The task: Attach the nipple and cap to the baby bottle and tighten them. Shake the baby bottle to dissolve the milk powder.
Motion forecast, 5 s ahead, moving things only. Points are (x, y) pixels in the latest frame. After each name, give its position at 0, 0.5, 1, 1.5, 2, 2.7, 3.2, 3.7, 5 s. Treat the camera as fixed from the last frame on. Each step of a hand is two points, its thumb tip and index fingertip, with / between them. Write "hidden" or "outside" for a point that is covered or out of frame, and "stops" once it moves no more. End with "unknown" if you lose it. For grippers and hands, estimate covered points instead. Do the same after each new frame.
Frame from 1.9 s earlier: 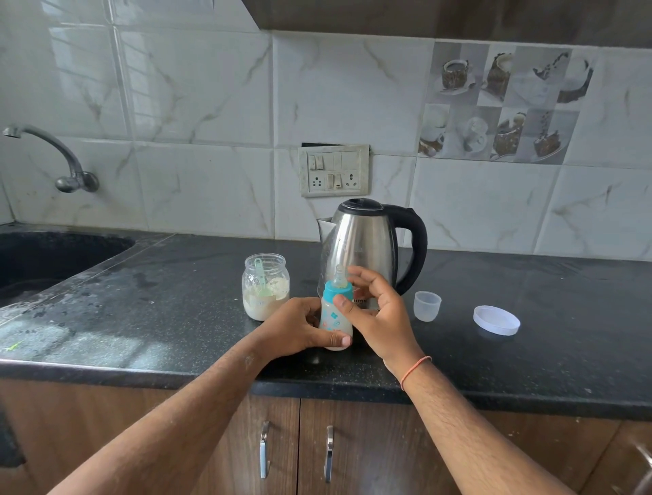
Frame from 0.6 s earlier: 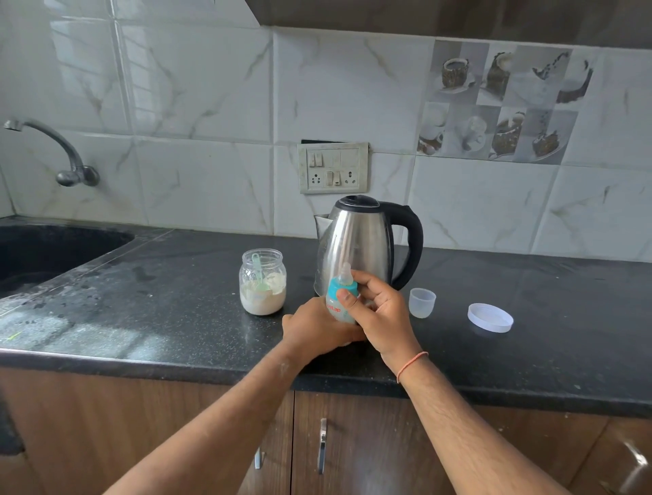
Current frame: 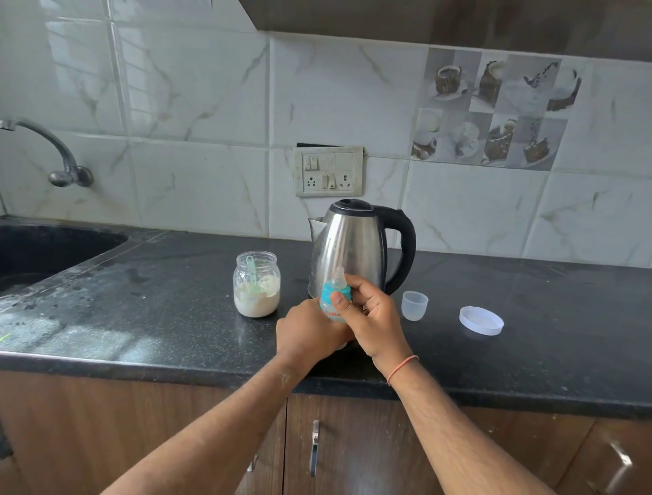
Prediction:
clear plastic bottle cap: (414, 305) (414, 305) (414, 305) (414, 305) (414, 305) (372, 292) (334, 263) (330, 278) (336, 279)
left hand: (354, 323)/(337, 329) (354, 323)/(335, 333) (357, 343)/(341, 331) (355, 341)/(335, 332) (345, 346)/(330, 310) (345, 344)/(333, 305) (345, 341)/(331, 302) (347, 341)/(333, 306) (349, 360)/(345, 312)
right hand: (336, 294)/(338, 279) (334, 296)/(338, 280) (336, 294)/(338, 280) (332, 289)/(350, 264) (400, 302)/(439, 286) (360, 304)/(366, 266) (332, 271)/(338, 243) (327, 290)/(330, 259) (322, 319)/(352, 258)

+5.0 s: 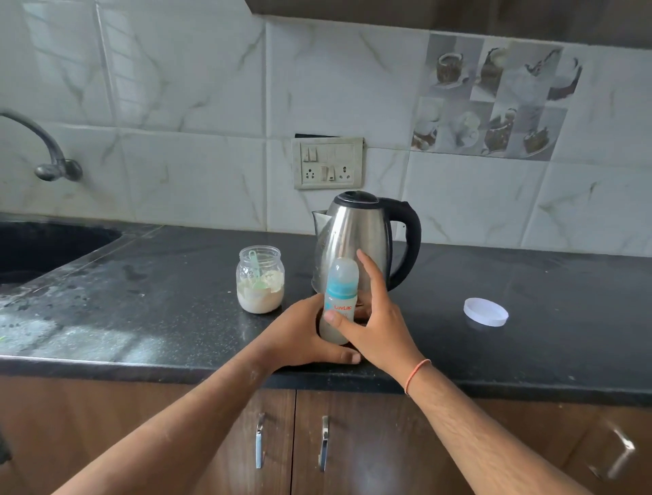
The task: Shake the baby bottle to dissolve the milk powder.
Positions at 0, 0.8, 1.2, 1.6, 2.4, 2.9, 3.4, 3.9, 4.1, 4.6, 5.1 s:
patterned baby bottle: (338, 317) (445, 288) (381, 307) (440, 289) (432, 286) (399, 301) (387, 307) (412, 290) (450, 288) (390, 296) (378, 305)
nipple with teal screw ring: (342, 290) (476, 305) (404, 285) (472, 303) (466, 293) (425, 284) (411, 284) (447, 286) (483, 306) (419, 280) (404, 283)
clear plastic bottle cap: (343, 272) (491, 313) (416, 276) (486, 310) (480, 298) (439, 278) (424, 275) (463, 287) (498, 315) (432, 275) (417, 274)
left hand: (359, 354)/(352, 306) (362, 346)/(348, 293) (360, 345)/(346, 295) (359, 339)/(346, 295) (357, 337)/(345, 305) stops
right hand: (330, 313)/(360, 251) (450, 275)/(473, 290) (403, 277)/(428, 273) (443, 275)/(466, 286) (446, 275)/(468, 284) (417, 276)/(439, 272) (412, 278)/(437, 271) (428, 274)/(451, 276) (458, 279)/(478, 294) (410, 274)/(427, 269) (405, 277)/(425, 269)

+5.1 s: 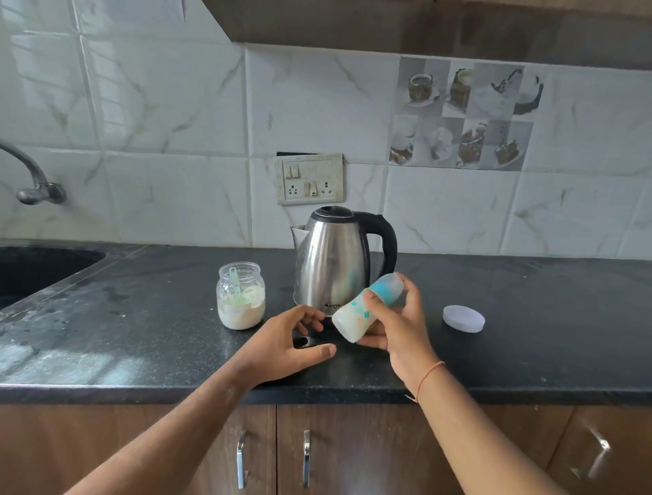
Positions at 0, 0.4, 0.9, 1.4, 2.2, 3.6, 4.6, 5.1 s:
patterned baby bottle: (357, 316) (415, 295) (403, 292) (350, 317) (335, 320) (416, 298) (392, 297) (363, 309)
nipple with teal screw ring: (380, 294) (446, 309) (434, 299) (374, 295) (353, 295) (449, 307) (422, 293) (387, 290)
clear plastic bottle cap: (391, 285) (459, 315) (448, 304) (387, 285) (361, 283) (464, 313) (438, 292) (401, 281)
left hand: (332, 347)/(325, 318) (333, 348)/(325, 318) (333, 349)/(325, 319) (337, 343)/(327, 324) (339, 345)/(332, 338) (336, 340)/(327, 320) stops
right hand: (380, 288)/(401, 279) (420, 285)/(441, 292) (416, 285)/(440, 290) (359, 294)/(382, 275) (330, 310)/(361, 272) (421, 284)/(449, 295) (407, 282)/(435, 287) (379, 284)/(409, 278)

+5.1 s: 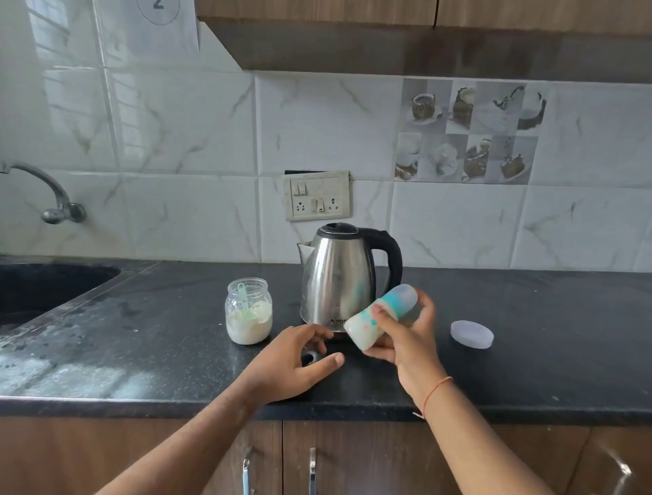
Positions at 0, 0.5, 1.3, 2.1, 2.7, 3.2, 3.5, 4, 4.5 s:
patterned baby bottle: (369, 325) (373, 320) (393, 313) (427, 308) (386, 315) (393, 311) (352, 333) (339, 324) (341, 329)
nipple with teal screw ring: (392, 305) (398, 304) (424, 308) (457, 323) (416, 307) (424, 310) (375, 311) (360, 299) (362, 304)
clear plastic bottle cap: (405, 296) (411, 298) (441, 308) (468, 329) (430, 304) (439, 310) (387, 300) (370, 287) (372, 292)
left hand: (341, 353)/(332, 337) (339, 349)/(329, 334) (344, 353)/(338, 326) (340, 348)/(334, 316) (341, 351)/(334, 318) (344, 356)/(337, 322) (344, 355)/(333, 335) (334, 342)/(331, 335) (339, 339)/(337, 349)
right hand: (384, 299)/(414, 293) (394, 298)/(422, 298) (407, 298)/(437, 301) (429, 298)/(451, 310) (403, 298)/(426, 296) (405, 299)/(431, 303) (359, 312)/(390, 294) (345, 329)/(375, 281) (338, 321)/(372, 284)

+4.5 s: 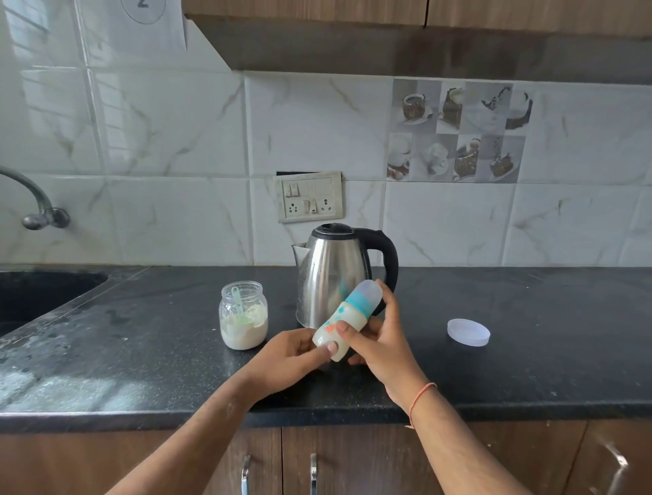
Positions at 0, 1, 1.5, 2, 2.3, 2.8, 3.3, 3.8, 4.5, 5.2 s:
patterned baby bottle: (339, 331) (331, 332) (358, 329) (363, 335) (362, 343) (405, 314) (409, 311) (374, 336) (412, 314) (396, 314)
nipple with teal screw ring: (360, 305) (354, 306) (382, 308) (386, 313) (383, 317) (437, 314) (442, 312) (397, 313) (447, 316) (430, 311)
clear plastic bottle cap: (370, 293) (365, 294) (394, 298) (398, 302) (391, 304) (451, 316) (458, 315) (409, 302) (463, 317) (444, 311)
left hand: (337, 342)/(335, 352) (327, 326)/(331, 360) (314, 318)/(333, 335) (317, 324)/(328, 336) (319, 328)/(326, 337) (321, 328)/(327, 334) (323, 330)/(327, 339) (334, 344)/(338, 344) (320, 329)/(331, 334) (324, 332)/(333, 334)
right hand: (336, 323)/(369, 284) (332, 332)/(361, 287) (364, 311)/(394, 291) (376, 311)/(402, 297) (373, 317)/(398, 298) (414, 300)/(439, 299) (421, 298)/(447, 303) (386, 311)/(411, 294) (424, 301)/(448, 302) (411, 299)/(435, 300)

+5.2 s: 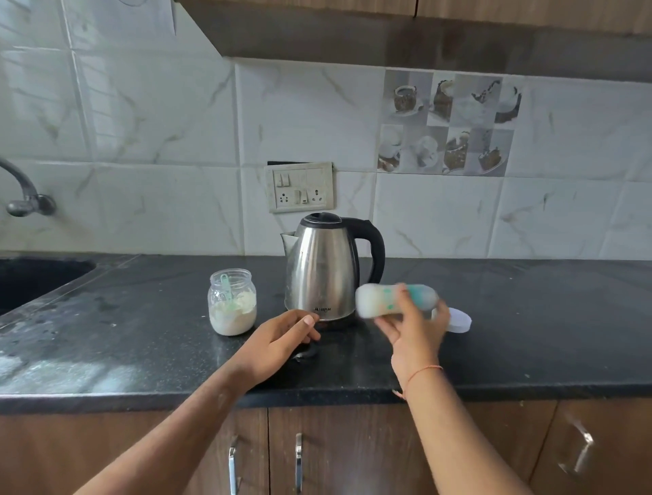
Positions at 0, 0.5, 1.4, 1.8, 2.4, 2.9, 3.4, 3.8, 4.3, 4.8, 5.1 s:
patterned baby bottle: (381, 301) (343, 328) (326, 314) (337, 319) (332, 326) (325, 315) (332, 319) (336, 316) (354, 321) (375, 305) (369, 309)
nipple with teal screw ring: (414, 298) (362, 304) (345, 303) (358, 299) (352, 303) (341, 289) (348, 292) (356, 294) (376, 297) (404, 298) (397, 297)
clear plastic bottle cap: (427, 298) (372, 293) (356, 300) (366, 293) (364, 291) (348, 277) (356, 278) (367, 282) (386, 287) (420, 296) (410, 293)
left hand: (311, 318)/(320, 320) (326, 326)/(322, 316) (339, 332)/(321, 295) (339, 350)/(331, 303) (333, 338)/(333, 326) (328, 318)/(335, 324) (320, 303)/(326, 292) (343, 341)/(338, 306) (343, 356)/(333, 305) (339, 349)/(323, 294) (340, 350)/(323, 295)
right hand: (396, 287)/(419, 288) (347, 309)/(368, 289) (347, 294)/(346, 298) (349, 300)/(353, 291) (339, 323)/(369, 274) (337, 295)/(352, 270) (322, 317)/(363, 264) (325, 316)/(373, 267) (354, 297)/(385, 278) (382, 285)/(410, 285) (384, 283)/(407, 285)

